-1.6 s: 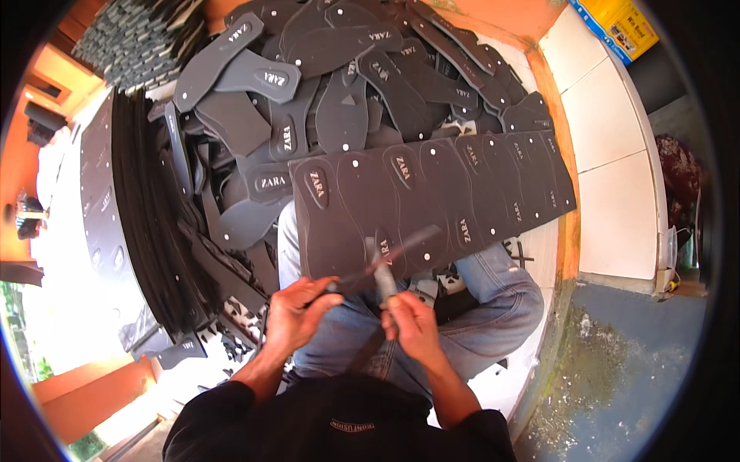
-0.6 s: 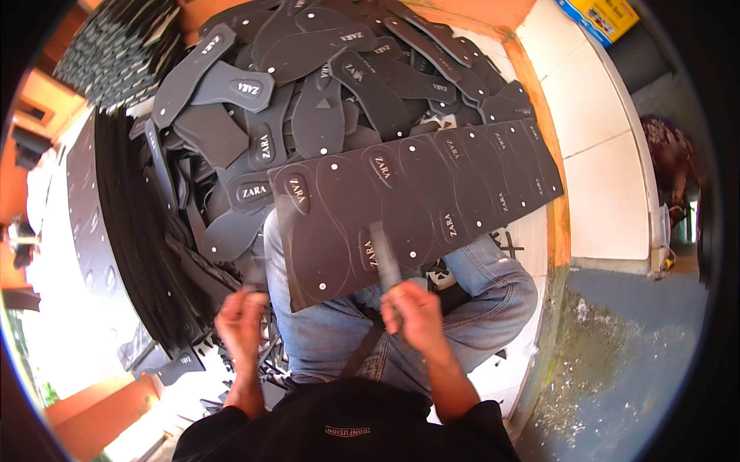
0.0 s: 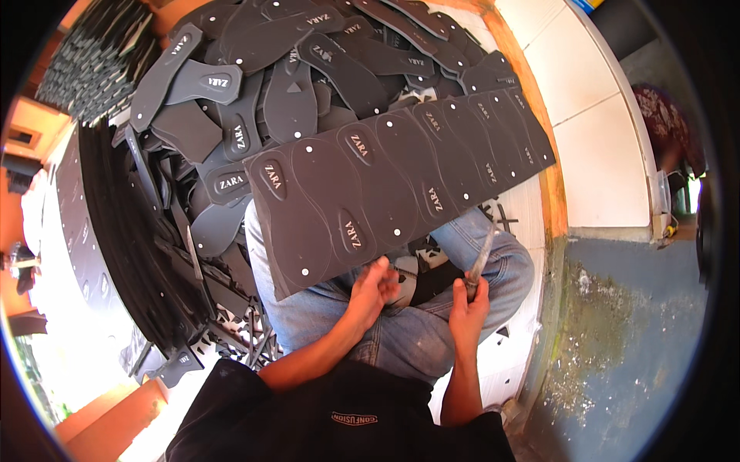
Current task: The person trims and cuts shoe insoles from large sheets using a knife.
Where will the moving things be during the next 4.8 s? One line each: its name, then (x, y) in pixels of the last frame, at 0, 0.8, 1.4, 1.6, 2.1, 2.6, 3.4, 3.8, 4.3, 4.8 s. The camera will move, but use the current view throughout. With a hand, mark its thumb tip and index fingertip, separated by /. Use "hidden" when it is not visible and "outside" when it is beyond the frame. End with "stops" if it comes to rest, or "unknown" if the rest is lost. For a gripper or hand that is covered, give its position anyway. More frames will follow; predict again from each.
steel cutting knife: (479, 263) (423, 274) (418, 291) (415, 300) (407, 299) (395, 282) hidden hidden hidden (474, 170)
large black insole sheet: (399, 187) (359, 197) (368, 213) (369, 215) (367, 216) (364, 221) (364, 220) (364, 220) (460, 168) (460, 168)
black insole sheet section: hidden hidden hidden hidden hidden hidden hidden hidden (275, 229) (302, 236)
left hand: (382, 260)/(389, 266) (354, 252)/(367, 264) (375, 256)/(382, 264) (373, 252)/(377, 261) (370, 253)/(372, 266) (372, 257)/(376, 273) (376, 253)/(382, 278) (373, 256)/(377, 276) (347, 307)/(357, 326) (370, 326)/(368, 336)
right hand: (460, 282)/(467, 278) (405, 303)/(410, 298) (405, 314)/(410, 310) (410, 319)/(412, 313) (405, 314)/(405, 309) (382, 288)/(389, 284) (379, 239)/(385, 236) (383, 216)/(387, 216) (385, 161)/(387, 168) (462, 196)/(455, 199)

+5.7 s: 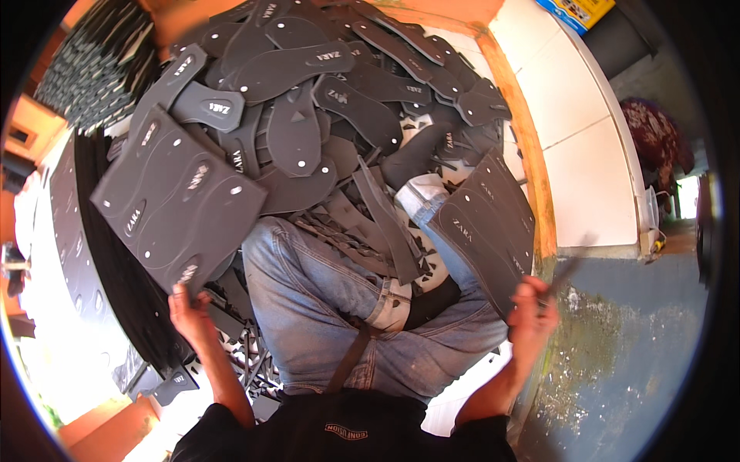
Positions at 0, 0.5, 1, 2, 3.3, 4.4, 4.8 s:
steel cutting knife: (563, 277) (551, 277) (547, 280) (425, 359) (402, 359) hidden hidden
large black insole sheet: (488, 229) (483, 236) (465, 242) (419, 268) (407, 264) (392, 262) (386, 262)
black insole sheet section: (176, 202) (183, 221) stops
left hand: (178, 286)/(182, 282) (273, 300)/(275, 286) (420, 295)/(424, 279) (371, 322)/(373, 317) (365, 327)/(366, 324) (360, 332)/(361, 327) (360, 333)/(362, 331)
right hand: (527, 288)/(527, 282) (540, 272)/(532, 281) (518, 286)/(523, 283) (412, 376)/(416, 369) (395, 362)/(395, 360) (388, 329)/(387, 309) (392, 308)/(394, 288)

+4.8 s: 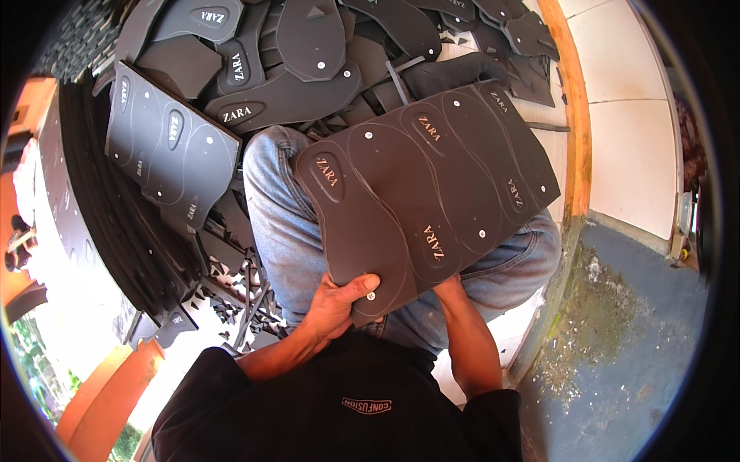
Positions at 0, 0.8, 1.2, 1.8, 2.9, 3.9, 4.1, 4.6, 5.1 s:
steel cutting knife: hidden hidden (411, 145) (456, 263) (439, 175) (466, 257) (462, 257) (465, 229) (457, 257)
large black insole sheet: (425, 194) (465, 157) stops
black ZARA insole: hidden (363, 229) (305, 275) (317, 255) (377, 298) (402, 178) (400, 178) (390, 207) (380, 222)
left hand: (375, 275)/(378, 272) (372, 275)/(377, 266) (266, 333)/(289, 302) (274, 176)/(277, 168) (383, 211)/(384, 223) (441, 191)/(452, 206) (440, 194)/(449, 208) (433, 239)/(434, 242) (423, 260)/(423, 262)
right hand: (413, 244)/(417, 220) (380, 175)/(386, 159) (391, 178)/(355, 186) (415, 294)/(417, 305) (415, 216)/(416, 228) (455, 259)/(461, 277) (453, 258)/(457, 276) (454, 235)/(461, 248) (452, 262)/(457, 269)

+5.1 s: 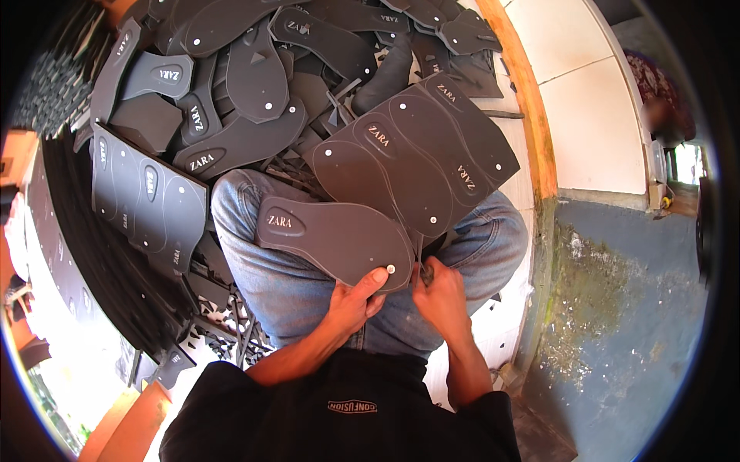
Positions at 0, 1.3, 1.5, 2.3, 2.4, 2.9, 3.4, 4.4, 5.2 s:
steel cutting knife: (422, 261) (394, 288) (385, 262) (427, 273) (424, 280) (401, 277) (405, 306) (442, 262) (410, 318)
large black insole sheet: (416, 154) (416, 154) (416, 154) (416, 154) (416, 154) (416, 154) (416, 154) (411, 166) (382, 201)
black ZARA insole: (338, 240) (329, 316) (341, 320) (343, 220) (343, 223) (318, 239) (317, 241) (118, 97) (118, 97)
left hand: (383, 268)/(385, 271) (322, 249)/(321, 256) (341, 256)/(337, 261) (381, 248)/(379, 234) (380, 254)/(378, 239) (352, 287)/(352, 270) (346, 292)/(349, 276) (385, 220)/(383, 218) (347, 253)/(356, 261)
right hand: (417, 267)/(424, 273) (380, 289)/(396, 298) (371, 262)/(388, 268) (420, 279)/(431, 295) (418, 282)/(427, 298) (394, 281)/(405, 286) (403, 310)/(409, 311) (419, 269)/(425, 286) (398, 326)/(409, 336)

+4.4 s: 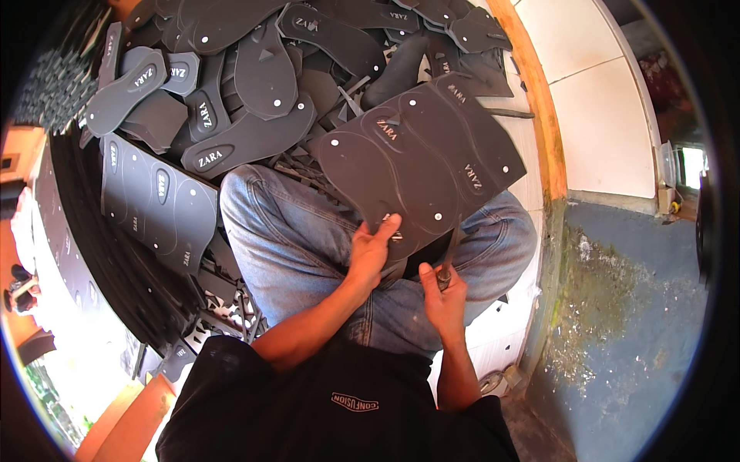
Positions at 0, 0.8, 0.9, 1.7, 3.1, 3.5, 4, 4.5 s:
steel cutting knife: (449, 261) (415, 317) (415, 317) (403, 300) hidden hidden hidden hidden
large black insole sheet: (419, 164) (388, 199) (388, 199) (375, 198) (369, 188) (366, 186) (362, 188) (397, 169)
left hand: (392, 218)/(390, 215) (353, 250)/(362, 259) (352, 251)/(361, 259) (355, 256)/(360, 270) (358, 248)/(365, 268) (354, 249)/(361, 269) (348, 253)/(358, 272) (328, 273)/(337, 291)
right hand: (425, 267)/(431, 285) (403, 325)/(414, 335) (403, 324)/(414, 334) (397, 302)/(404, 310) (359, 249)/(365, 234) (364, 235)/(372, 224) (369, 213)/(379, 207) (347, 195)/(361, 194)

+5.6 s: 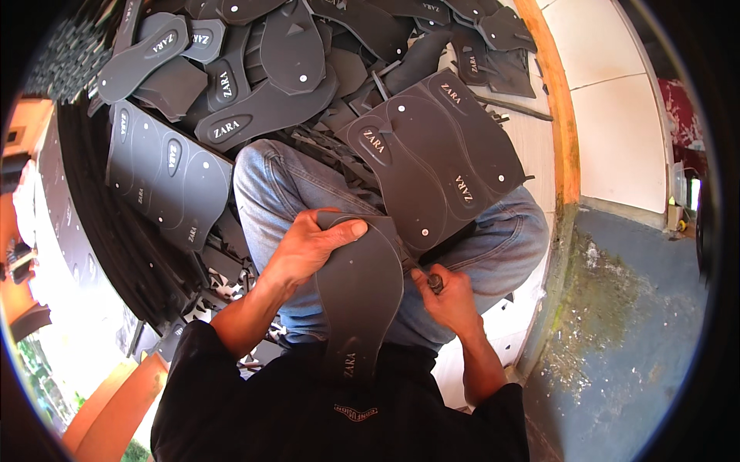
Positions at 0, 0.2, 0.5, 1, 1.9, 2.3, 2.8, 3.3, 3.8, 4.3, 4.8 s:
steel cutting knife: (428, 276) (415, 254) (423, 176) (484, 232) (436, 212) (410, 269) (399, 231) (479, 251) (436, 270) (461, 244) (469, 244)
black ZARA insole: (358, 298) (366, 302) (377, 294) (385, 183) (345, 214) (321, 278) (353, 296) (367, 164) (372, 202) (175, 4) (175, 4)
left hand: (366, 226)/(365, 230) (379, 239)/(377, 242) (377, 224)/(388, 233) (400, 214)/(396, 201) (369, 257)/(371, 242) (331, 200)/(341, 205) (381, 242)/(385, 240) (385, 217)/(385, 199) (402, 252)/(401, 233) (282, 103)/(289, 94) (423, 212)/(415, 203)
right hand: (415, 278)/(432, 287) (400, 252)/(414, 256) (413, 204)/(413, 219) (448, 233)/(450, 253) (410, 242)/(411, 255) (391, 270)/(409, 285) (399, 224)/(414, 230) (459, 248)/(464, 270) (429, 271)/(437, 282) (440, 247)/(445, 264) (449, 247)/(451, 262)

